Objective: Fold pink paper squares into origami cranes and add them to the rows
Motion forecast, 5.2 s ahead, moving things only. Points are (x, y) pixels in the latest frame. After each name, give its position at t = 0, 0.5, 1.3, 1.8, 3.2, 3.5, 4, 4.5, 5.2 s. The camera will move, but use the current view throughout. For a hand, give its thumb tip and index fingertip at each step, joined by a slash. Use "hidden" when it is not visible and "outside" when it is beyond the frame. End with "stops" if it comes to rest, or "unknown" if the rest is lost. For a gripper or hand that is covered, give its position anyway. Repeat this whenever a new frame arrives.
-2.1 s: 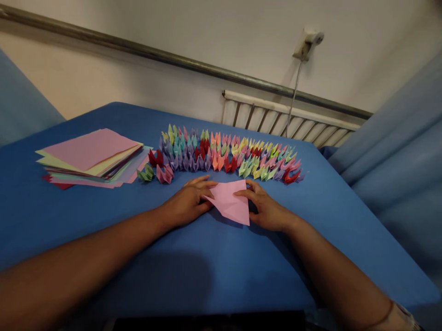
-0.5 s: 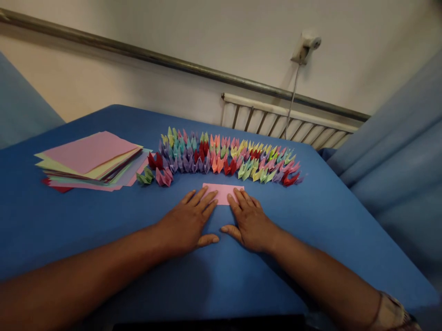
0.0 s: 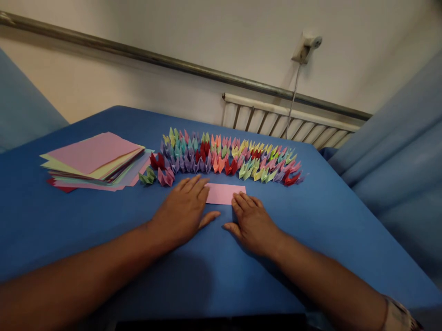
left hand: (221, 216)/(213, 191) (229, 224)/(224, 192) (219, 200)/(218, 183) (218, 202)/(217, 184) (217, 191)/(215, 191) (222, 201)/(220, 200) (227, 204)/(220, 201) (223, 201)/(217, 200) (222, 198)/(218, 189)
right hand: (223, 225)/(229, 200) (234, 203)/(238, 188) (233, 201)/(241, 185) (233, 201)/(242, 189) (238, 193)/(235, 197) (232, 198)/(232, 203) (232, 198)/(233, 197) (230, 214)/(225, 199) (235, 197)/(237, 199)

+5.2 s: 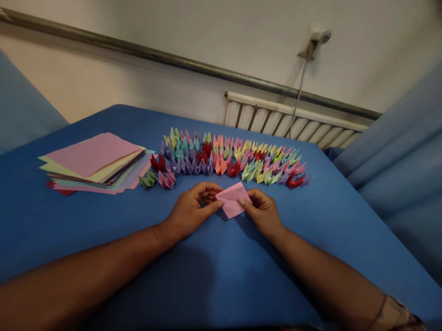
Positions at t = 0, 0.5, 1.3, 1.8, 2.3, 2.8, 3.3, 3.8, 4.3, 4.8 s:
left hand: (225, 203)/(221, 193) (224, 198)/(220, 201) (220, 192)/(219, 187) (221, 190)/(223, 186) (220, 212)/(232, 202) (225, 204)/(230, 198) (223, 203)/(228, 204) (226, 197)/(223, 202) stops
right hand: (238, 201)/(240, 203) (236, 205)/(239, 206) (235, 201)/(236, 189) (236, 201)/(233, 201) (236, 208)/(233, 202) (235, 206)/(235, 203) (237, 205)/(234, 207) (243, 207)/(237, 207) (246, 206)/(238, 206) (246, 214)/(233, 202)

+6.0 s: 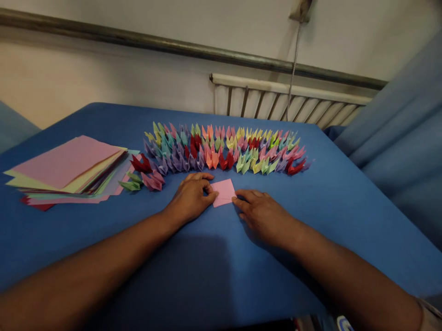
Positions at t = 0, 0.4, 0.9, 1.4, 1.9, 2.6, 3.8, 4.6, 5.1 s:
pink origami paper: (223, 193) (223, 193) (222, 190) (223, 191) (224, 192) (221, 199) (221, 202) stops
left hand: (216, 193)/(211, 197) (216, 193)/(213, 194) (223, 216)/(232, 201) (224, 218)/(225, 198) (222, 206)/(226, 202) (221, 216)/(225, 203) (215, 207)/(215, 206) (217, 207)/(221, 205) (198, 215)/(212, 213)
right hand: (241, 214)/(231, 200) (241, 213)/(231, 200) (240, 212)/(230, 200) (241, 212)/(230, 200) (234, 191)/(226, 180) (236, 203)/(224, 195) (227, 201)/(230, 203) (231, 202)/(221, 196) (233, 208)/(221, 202)

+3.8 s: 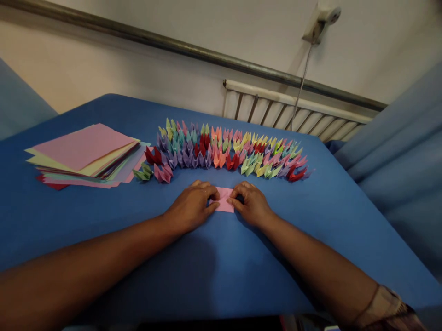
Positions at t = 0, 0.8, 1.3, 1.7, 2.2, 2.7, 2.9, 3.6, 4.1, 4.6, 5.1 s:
pink origami paper: (224, 200) (224, 200) (222, 200) (222, 199) (222, 199) (223, 199) (224, 200) (223, 201) (224, 195) (223, 193) (223, 190)
left hand: (218, 203)/(218, 203) (220, 204)/(223, 203) (203, 209)/(216, 208) (204, 215)/(217, 211) (202, 237)/(219, 215) (211, 237)/(222, 207) (219, 219)/(223, 207) (225, 219)/(225, 208) (218, 205)/(224, 205) (225, 208)/(224, 208) (220, 200)/(220, 199)
right hand: (229, 199)/(232, 201) (233, 201)/(224, 194) (234, 206)/(223, 200) (235, 208)/(223, 200) (234, 208)/(223, 199) (231, 211)/(229, 196) (236, 200)/(234, 186) (234, 209)/(233, 210) (232, 214)/(225, 202) (226, 211)/(225, 202) (227, 201)/(227, 203)

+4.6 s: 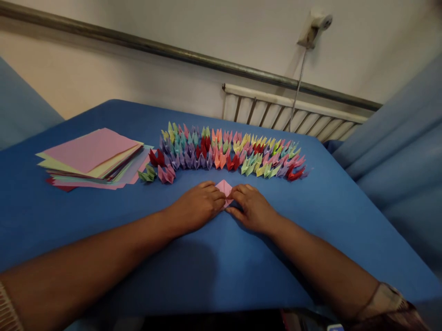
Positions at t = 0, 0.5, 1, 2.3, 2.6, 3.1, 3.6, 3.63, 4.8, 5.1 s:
pink origami paper: (224, 192) (224, 190) (224, 190) (224, 189) (226, 190) (226, 192) (226, 195) (225, 195) (226, 202) (226, 204)
left hand: (227, 206)/(226, 207) (221, 199)/(222, 198) (218, 194)/(219, 192) (219, 217)/(224, 201) (222, 204)/(222, 200) (224, 203)/(223, 198) (223, 199)/(233, 177) (223, 199)/(233, 180) (229, 207)/(227, 181) (225, 199)/(227, 197)
right hand: (227, 209)/(226, 201) (228, 200)/(228, 202) (231, 196)/(233, 199) (232, 207)/(227, 198) (239, 197)/(235, 184) (235, 200)/(231, 191) (238, 200)/(229, 194) (238, 201)/(229, 195) (233, 192)/(239, 209) (232, 195)/(237, 207)

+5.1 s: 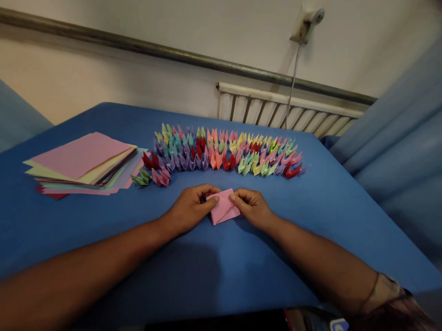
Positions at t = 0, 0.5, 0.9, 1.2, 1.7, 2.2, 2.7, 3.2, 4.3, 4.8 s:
pink origami paper: (223, 206) (224, 199) (228, 194) (223, 186) (223, 186) (224, 186) (227, 193) (224, 196) stops
left hand: (222, 201)/(224, 199) (226, 198)/(216, 197) (224, 197)/(227, 178) (221, 190)/(222, 180) (220, 190)/(220, 178) (220, 190)/(220, 179) (229, 202)/(226, 188) (221, 194)/(222, 189) (219, 194)/(217, 194) (218, 191)/(217, 188)
right hand: (229, 197)/(234, 208) (226, 200)/(232, 186) (234, 185)/(237, 181) (234, 187)/(233, 173) (232, 192)/(232, 175) (233, 190)/(230, 179) (228, 191)/(232, 183) (228, 196)/(229, 187) (223, 204)/(222, 187) (230, 198)/(223, 183)

